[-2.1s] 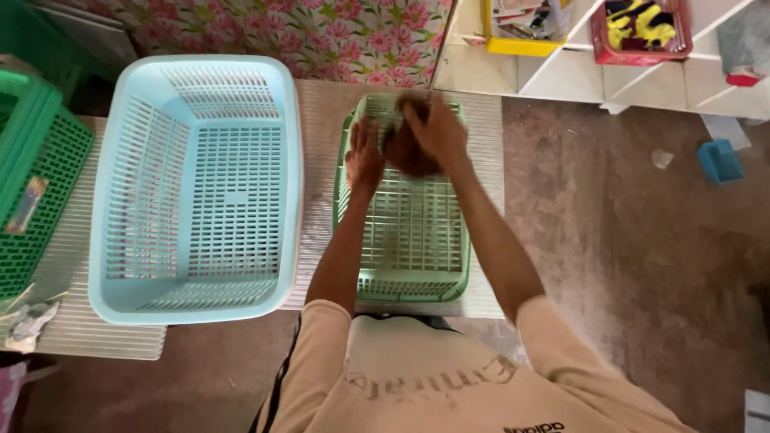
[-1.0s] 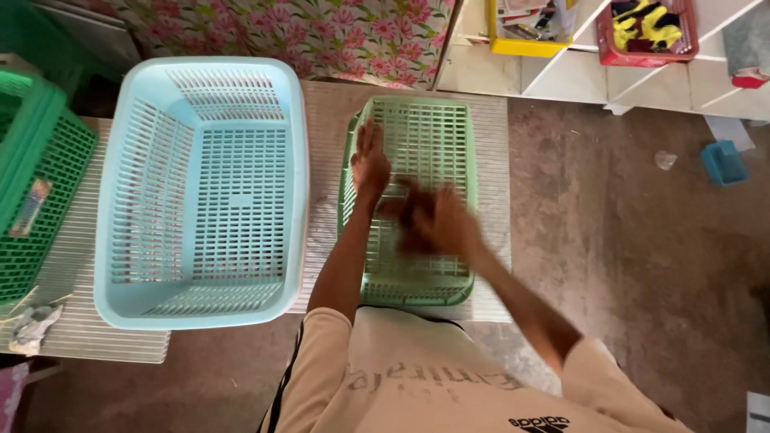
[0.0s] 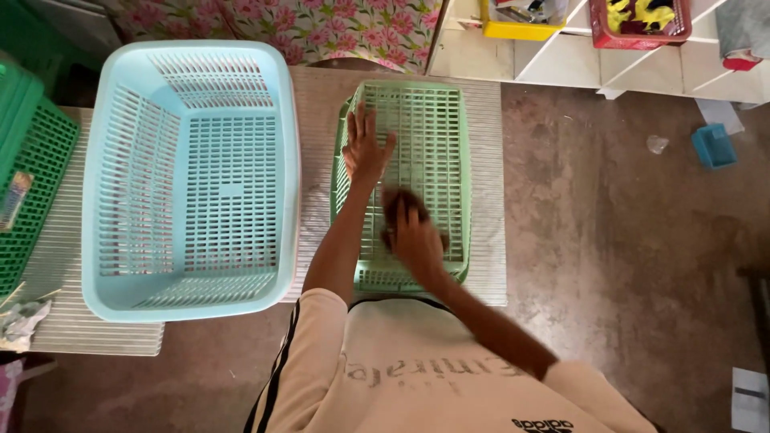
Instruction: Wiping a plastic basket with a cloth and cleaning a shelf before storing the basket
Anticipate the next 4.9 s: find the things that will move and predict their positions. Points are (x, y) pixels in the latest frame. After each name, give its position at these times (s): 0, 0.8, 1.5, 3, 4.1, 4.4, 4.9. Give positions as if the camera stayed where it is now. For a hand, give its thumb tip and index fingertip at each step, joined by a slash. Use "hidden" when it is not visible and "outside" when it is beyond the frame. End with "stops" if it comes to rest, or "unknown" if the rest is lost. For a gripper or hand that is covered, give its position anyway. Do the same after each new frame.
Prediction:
brown cloth: (407, 216) (396, 93) (403, 226) (468, 145) (402, 191) (395, 207) (395, 225)
left hand: (391, 135)/(374, 111) (378, 141)/(382, 119) (361, 142)/(367, 129) (399, 156)/(379, 93) (371, 199)/(353, 180) (346, 210)/(349, 200) (365, 277)/(369, 261)
right hand: (393, 231)/(401, 200) (396, 124)/(396, 102) (438, 207)/(427, 191) (557, 177)/(573, 177) (425, 172)/(447, 154) (438, 175)/(435, 169) (451, 270)/(443, 262)

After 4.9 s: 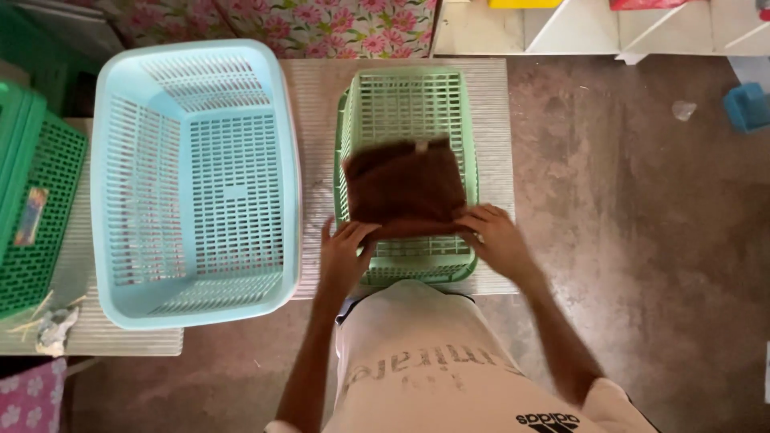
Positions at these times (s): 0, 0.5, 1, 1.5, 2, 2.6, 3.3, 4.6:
brown cloth: (405, 189) (450, 230) (458, 202) (444, 94) (455, 111) (449, 168) (481, 1) (435, 135)
left hand: (376, 242)/(380, 226) (412, 203)/(414, 175) (433, 173)/(430, 160) (430, 95)/(414, 74) (396, 93)/(387, 70) (399, 119)/(395, 104) (429, 20)/outside (400, 132)/(395, 108)
right hand: (463, 234)/(455, 225) (467, 206)/(478, 176) (432, 205)/(447, 172) (428, 85)/(438, 50) (438, 119)/(438, 96) (450, 174)/(447, 156) unknown

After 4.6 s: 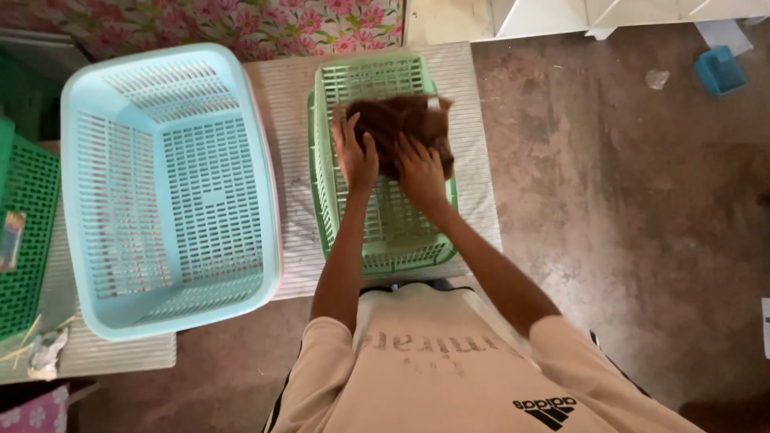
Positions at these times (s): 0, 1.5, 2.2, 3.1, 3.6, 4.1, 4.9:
brown cloth: (401, 135) (418, 155) (410, 93) (416, 219) (419, 134) (396, 215) (371, 170)
left hand: (366, 136)/(358, 112) (367, 169)/(350, 144) (374, 174)/(354, 148) (372, 176)/(356, 150) (369, 177)/(356, 152) (362, 169)/(375, 165) (273, 191)/(281, 159)
right hand: (394, 161)/(392, 144) (401, 174)/(403, 155) (400, 90)/(414, 56) (412, 207)/(430, 199) (410, 143)/(424, 128) (397, 218)/(402, 183) (466, 131)/(496, 84)

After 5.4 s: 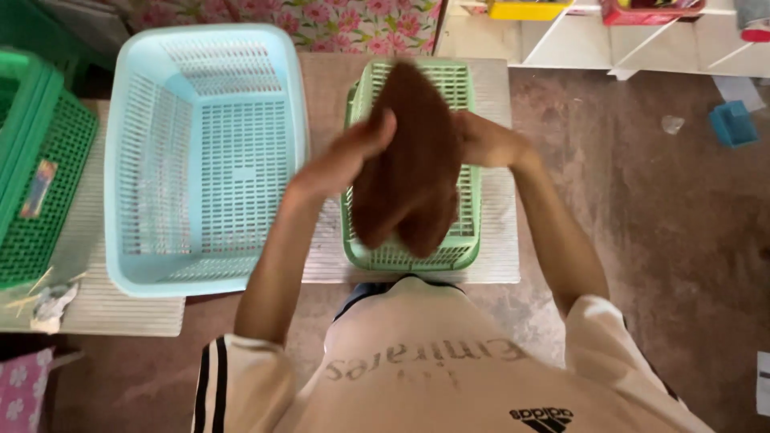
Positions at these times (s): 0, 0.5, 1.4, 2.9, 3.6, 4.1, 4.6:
brown cloth: (408, 162) (431, 196) (432, 98) (403, 149) (401, 167) (404, 110) (404, 115)
left hand: (376, 117)/(393, 114) (385, 206)/(393, 205) (384, 76)/(365, 49) (367, 187)/(351, 176) (366, 195)/(362, 188) (355, 78)/(350, 65) (396, 108)/(394, 80)
right hand: (435, 164)/(431, 122) (450, 128)/(450, 129) (502, 54)/(511, 21) (455, 188)/(463, 163) (440, 169)/(446, 156) (449, 63)/(450, 54) (439, 96)/(441, 74)

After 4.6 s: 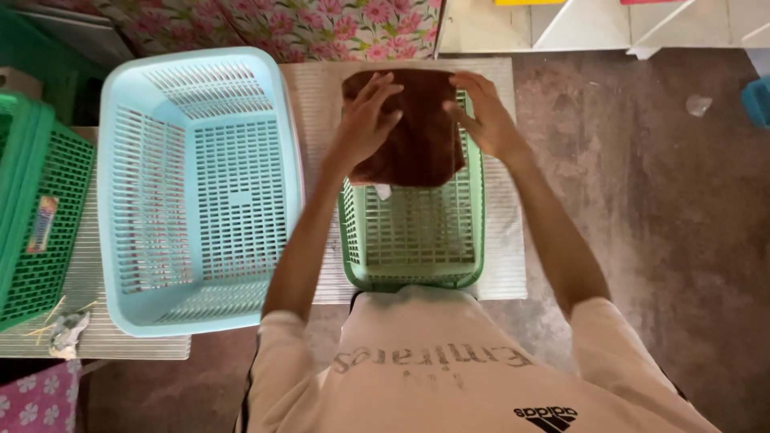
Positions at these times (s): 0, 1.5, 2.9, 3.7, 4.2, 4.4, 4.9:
brown cloth: (407, 127) (410, 229) (444, 200) (426, 158) (411, 206) (408, 197) (411, 222)
left hand: (398, 118)/(396, 88) (408, 220)/(404, 196) (444, 216)/(441, 174) (373, 176)/(373, 157) (363, 207)/(355, 185) (351, 207)/(336, 189) (362, 205)/(339, 191)
right hand: (444, 111)/(446, 82) (428, 229)/(421, 210) (449, 191)/(449, 169) (468, 165)/(469, 148) (372, 205)/(384, 170) (346, 203)/(363, 160) (373, 236)/(362, 210)

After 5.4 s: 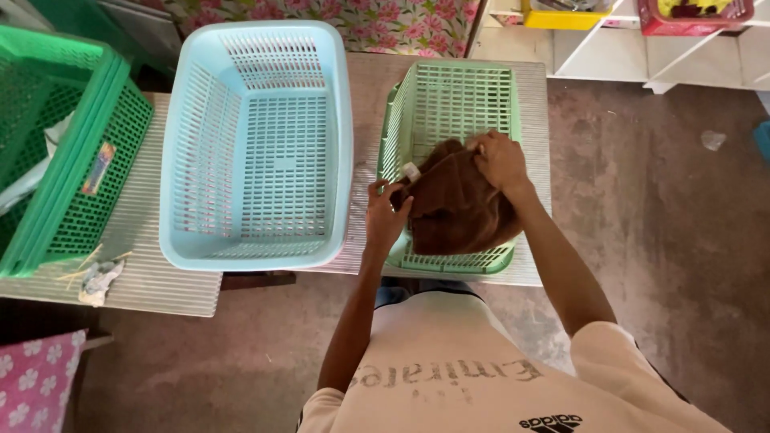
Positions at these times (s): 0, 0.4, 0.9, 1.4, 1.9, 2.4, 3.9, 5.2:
brown cloth: (457, 202) (451, 202) (440, 88) (428, 149) (426, 166) (441, 230) (485, 158) (517, 157)
left hand: (412, 201)/(402, 190) (392, 206)/(383, 201) (379, 140)/(367, 109) (395, 216)/(381, 199) (381, 222)/(376, 204) (367, 207)/(371, 202) (456, 141)/(448, 119) (480, 165)/(477, 134)
right hand: (475, 162)/(475, 149) (455, 160)/(451, 142) (521, 87)/(513, 71) (406, 197)/(410, 137) (381, 161)/(379, 145) (402, 256)/(384, 233) (465, 145)/(498, 109) (532, 142)/(541, 115)

